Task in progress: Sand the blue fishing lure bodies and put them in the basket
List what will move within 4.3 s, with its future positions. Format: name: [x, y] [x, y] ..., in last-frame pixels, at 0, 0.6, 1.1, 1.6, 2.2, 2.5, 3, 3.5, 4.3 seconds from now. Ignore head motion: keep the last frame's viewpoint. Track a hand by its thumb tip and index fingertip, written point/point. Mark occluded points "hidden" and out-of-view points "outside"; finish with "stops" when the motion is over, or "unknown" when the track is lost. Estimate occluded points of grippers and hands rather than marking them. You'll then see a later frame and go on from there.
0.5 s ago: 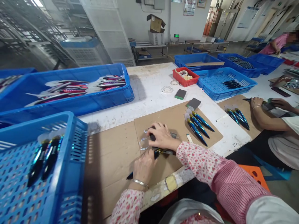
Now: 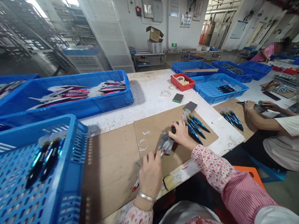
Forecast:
shiny blue fishing lure with clear lip: [154, 162] [158, 165] [157, 167] [157, 167] [157, 166] [156, 166] [156, 165] [156, 158] [153, 154]
dark gray and green sanding sponge: [174, 129] [165, 128] [165, 130] [165, 137] [168, 139] [169, 135] [168, 134] [176, 128] [163, 130]
right hand: [169, 131]/[170, 128] [162, 133]/[163, 129] [160, 130]/[162, 126] [162, 137]/[163, 133] [164, 139]/[164, 134] [164, 139]/[164, 134] [163, 139]/[163, 134] [171, 127]/[171, 123] [162, 136]/[162, 131]

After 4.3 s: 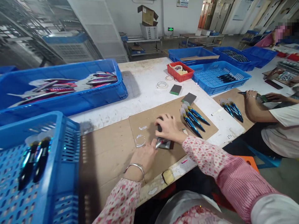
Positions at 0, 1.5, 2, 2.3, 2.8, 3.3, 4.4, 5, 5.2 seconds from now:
dark gray and green sanding sponge: [161, 126] [167, 120] stops
flat white sanding stick: [185, 133] [185, 133] [189, 137] [188, 139] [186, 139] [182, 143] stops
left hand: [155, 150]/[155, 144] [156, 147]/[154, 144] [160, 144]/[160, 139] [160, 142]/[160, 138] stops
right hand: [160, 131]/[159, 126] [171, 118]/[170, 112] [190, 143]/[185, 139] [184, 143]/[181, 138] [171, 138]/[170, 138] [169, 141]/[172, 142] stops

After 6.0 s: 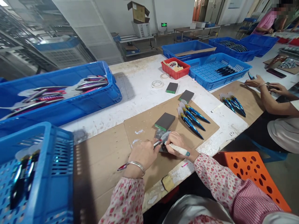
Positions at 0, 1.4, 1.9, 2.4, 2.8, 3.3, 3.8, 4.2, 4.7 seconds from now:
shiny blue fishing lure with clear lip: [147, 150] [148, 157] [147, 156] [147, 154] [146, 154] [147, 154] [147, 155] [148, 155] [153, 158]
flat white sanding stick: [178, 149] [173, 129] [164, 126] [163, 126] [165, 125] [166, 124] [167, 123] [167, 124] [178, 123]
left hand: [158, 145]/[157, 142] [157, 153]/[160, 143] [157, 152]/[159, 142] [157, 152]/[160, 142] [157, 152]/[160, 142] [157, 152]/[160, 142] [157, 151]/[160, 142] [157, 151]/[160, 142] [161, 153]/[159, 142]
right hand: [168, 144]/[170, 146] [167, 137]/[168, 139] [162, 135]/[165, 138] [161, 137]/[165, 138] [162, 135]/[165, 137] [162, 134]/[164, 135] [162, 133]/[164, 135] [163, 133]/[165, 136] [168, 131]/[168, 132]

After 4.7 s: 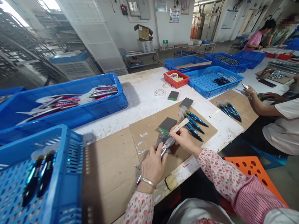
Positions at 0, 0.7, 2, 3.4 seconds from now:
flat white sanding stick: [180, 126] [181, 149] [181, 146] [186, 136]
left hand: [164, 153]/[162, 143] [164, 155]/[161, 146] [163, 150]/[159, 151] [157, 156]/[155, 151]
right hand: [171, 132]/[171, 133] [169, 149]/[171, 149] [168, 147]/[170, 149] [174, 137]/[174, 138]

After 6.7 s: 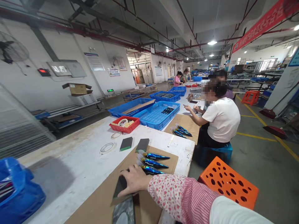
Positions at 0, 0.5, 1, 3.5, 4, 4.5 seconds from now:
dark gray and green sanding sponge: [121, 187] [120, 204] [123, 206] [124, 212] [123, 213] [126, 218]
right hand: [117, 202]/[120, 176] outside/[107, 203] outside/[116, 201] outside/[117, 212] outside/[117, 214] outside/[118, 215]

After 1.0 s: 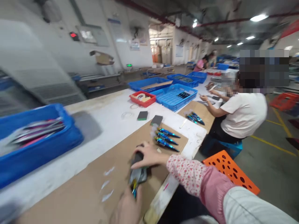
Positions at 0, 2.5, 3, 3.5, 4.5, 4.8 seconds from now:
shiny blue fishing lure with clear lip: [134, 195] hidden hidden hidden [137, 202] [137, 202]
dark gray and green sanding sponge: [138, 160] [139, 165] [138, 165] [139, 169] [141, 173] [141, 173]
right hand: [130, 171]/[133, 155] [132, 171]/[133, 163] [131, 173]/[133, 164] [133, 173]/[134, 165] [138, 171]/[135, 166] [138, 173]/[135, 168]

